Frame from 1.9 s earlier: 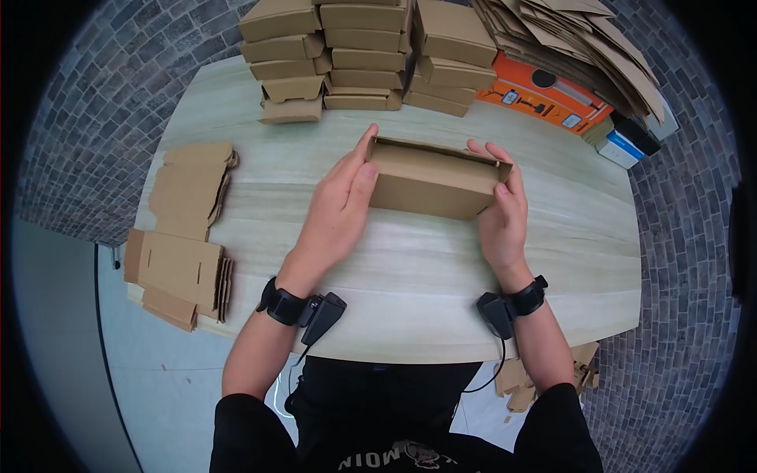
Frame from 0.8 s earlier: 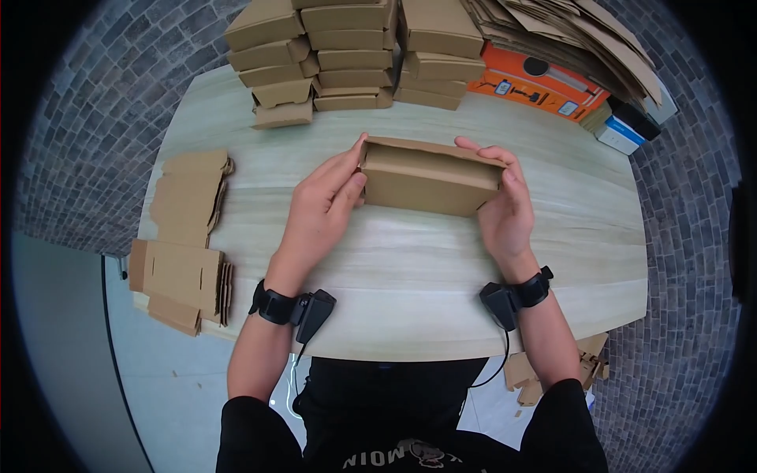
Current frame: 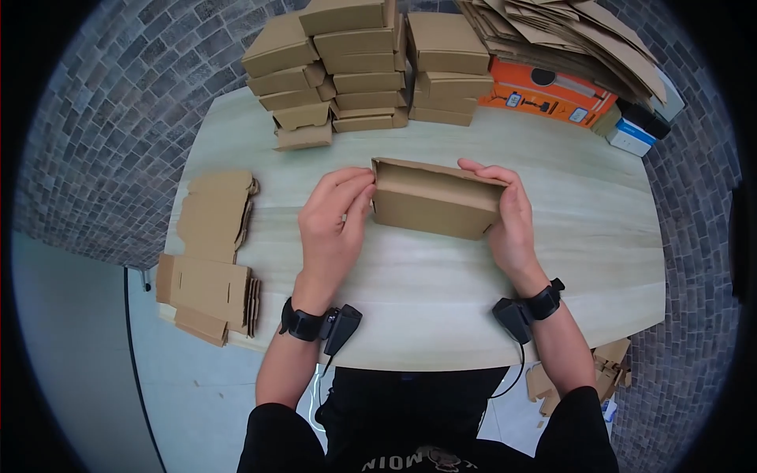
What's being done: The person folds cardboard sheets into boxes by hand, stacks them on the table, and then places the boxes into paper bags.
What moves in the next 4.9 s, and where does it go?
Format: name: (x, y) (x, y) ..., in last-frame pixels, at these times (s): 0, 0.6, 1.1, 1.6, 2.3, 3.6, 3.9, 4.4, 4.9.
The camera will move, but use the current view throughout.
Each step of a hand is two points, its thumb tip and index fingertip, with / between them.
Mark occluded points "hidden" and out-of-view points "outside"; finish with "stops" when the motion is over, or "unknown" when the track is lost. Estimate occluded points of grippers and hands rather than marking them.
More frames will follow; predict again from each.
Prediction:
left hand: (367, 189)/(369, 179) (365, 186)/(369, 175) (386, 215)/(379, 186) (382, 231)/(372, 168) (401, 210)/(404, 154) (146, 210)/(143, 214) (167, 282)/(164, 281) (174, 290)/(175, 289) (177, 280)/(170, 269)
right hand: (514, 181)/(477, 172) (510, 189)/(478, 174) (502, 216)/(474, 176) (519, 193)/(479, 166) (512, 191)/(490, 159) (511, 173)/(497, 164) (513, 174)/(501, 161) unknown

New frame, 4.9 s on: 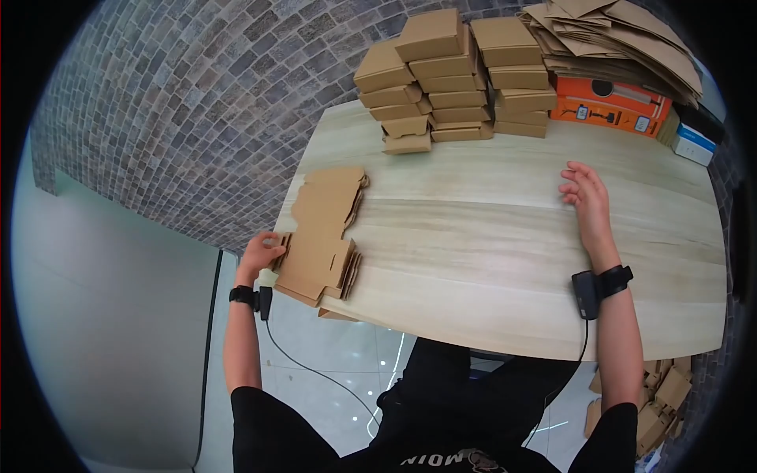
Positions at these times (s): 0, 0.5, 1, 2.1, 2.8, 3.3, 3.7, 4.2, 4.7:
brown cardboard box blank: (319, 235) (319, 235) (317, 234) (316, 225) (468, 225) (512, 196) (510, 226) (513, 237) (521, 247)
left hand: (284, 251)/(278, 242) (279, 253)/(273, 232) (280, 246)/(275, 229) (269, 235)/(270, 229) (409, 213)/(413, 186) (471, 216)/(478, 170) (465, 220)/(471, 177) (465, 221)/(480, 187) (490, 213)/(492, 184)
right hand: (577, 172)/(567, 164) (576, 173)/(566, 165) (576, 173)/(566, 166) (573, 176)/(562, 171) (549, 211)/(514, 199) (558, 210)/(543, 162) (567, 211)/(552, 180) (560, 215)/(538, 185) (566, 176)/(538, 183)

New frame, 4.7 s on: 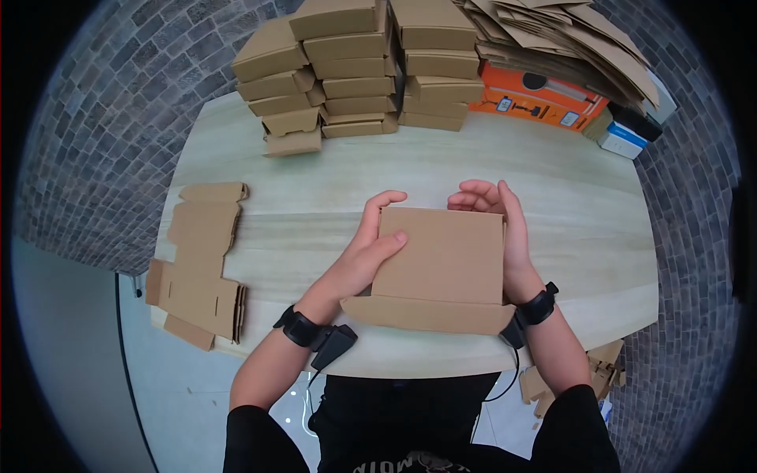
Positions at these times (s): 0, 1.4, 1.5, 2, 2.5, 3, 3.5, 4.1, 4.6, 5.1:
brown cardboard box blank: (439, 260) (428, 222) (434, 219) (432, 198) (429, 205) (431, 207) (424, 215) (458, 177) (472, 176) (473, 187)
left hand: (405, 233)/(404, 194) (361, 201)/(380, 174) (358, 199)/(383, 170) (392, 218)/(377, 175) (381, 210)/(372, 179) (381, 210)/(359, 158) (355, 194)/(373, 176) (428, 216)/(428, 164) (445, 208)/(443, 145) (441, 210)/(440, 148)
right hand: (498, 183)/(463, 191) (435, 238)/(462, 167) (456, 211)/(474, 162) (488, 196)/(469, 174) (480, 208)/(480, 158) (504, 191)/(482, 156) (487, 211)/(467, 193) (516, 186)/(506, 173) (538, 172)/(521, 147) (520, 195)/(505, 150)

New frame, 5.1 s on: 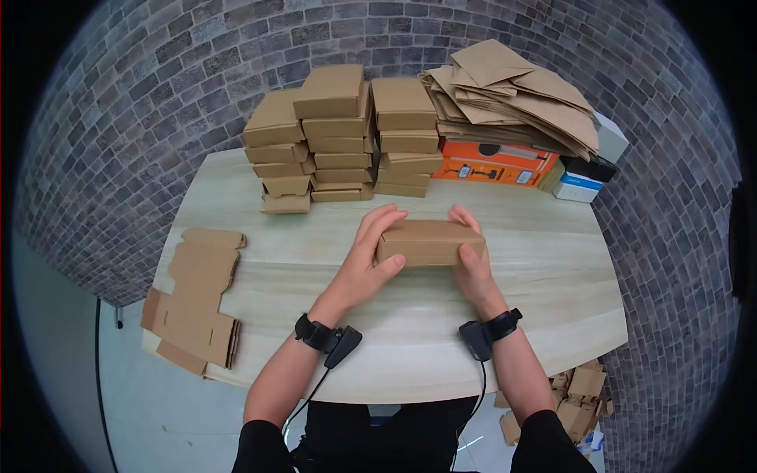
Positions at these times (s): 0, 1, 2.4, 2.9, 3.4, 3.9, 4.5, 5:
brown cardboard box blank: (431, 242) (406, 89) stops
brown cardboard box blank: (196, 300) (196, 300) (196, 300) (199, 302) (245, 237) (380, 231) (388, 283) (396, 289)
left hand: (401, 258)/(401, 213) (439, 76)/(413, 58) (159, 318)/(157, 317) (167, 315)/(159, 308) (165, 250)/(165, 207) (340, 269)/(339, 237) (335, 266)/(350, 239) (352, 276)/(359, 247)
right hand: (464, 245)/(456, 211) (454, 237)/(438, 228) (451, 237)/(435, 233) (449, 238)/(434, 234) (441, 242)/(428, 237) (431, 257)/(428, 224) (447, 259)/(427, 237) (433, 261)/(417, 241)

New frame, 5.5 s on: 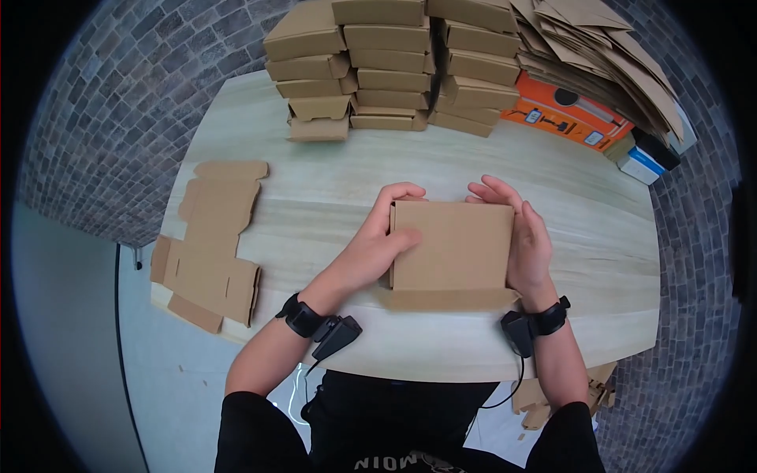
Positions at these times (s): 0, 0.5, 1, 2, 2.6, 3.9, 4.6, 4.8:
brown cardboard box blank: (451, 250) (428, 222) (455, 226) (463, 212) (458, 205) (452, 202) stops
left hand: (412, 224)/(420, 189) (372, 197)/(394, 182) (384, 192)/(420, 189) (425, 225)/(388, 150) (397, 199)/(385, 145) (386, 189)/(377, 175) (386, 193)/(382, 184) (384, 191)/(379, 185)
right hand: (520, 204)/(486, 179) (494, 239)/(488, 165) (488, 238)/(490, 182) (514, 219)/(529, 163) (520, 206)/(523, 162) (515, 210)/(504, 178) stops

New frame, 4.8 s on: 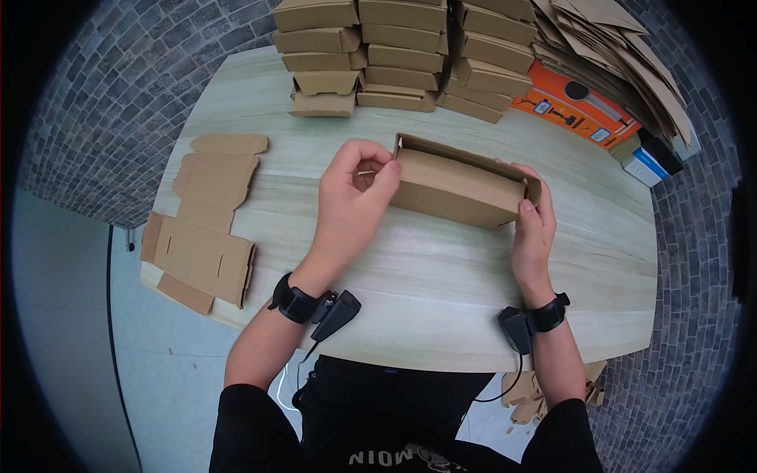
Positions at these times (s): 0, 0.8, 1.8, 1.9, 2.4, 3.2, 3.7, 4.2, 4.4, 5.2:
brown cardboard box blank: (461, 182) (463, 188) (460, 191) (459, 191) outside outside stops
brown cardboard box blank: (205, 221) (205, 221) (205, 221) (205, 221) (205, 221) (205, 221) (205, 221) (197, 224) (205, 219) (228, 325)
left hand: (394, 167)/(389, 161) (397, 167)/(407, 141) (412, 196)/(412, 159) (411, 203)/(411, 161) outside (160, 227)/(148, 214) (155, 239)/(152, 232) (126, 224)/(125, 224) (136, 227)/(136, 228) (136, 302)/(139, 279)
right hand: (527, 197)/(515, 162) (531, 195)/(522, 154) (529, 199)/(508, 162) (539, 194)/(509, 159) (527, 177)/(512, 171) (528, 179)/(512, 173) (526, 179)/(511, 173) (525, 178)/(508, 174) (524, 179)/(509, 175) (516, 187)/(503, 182)

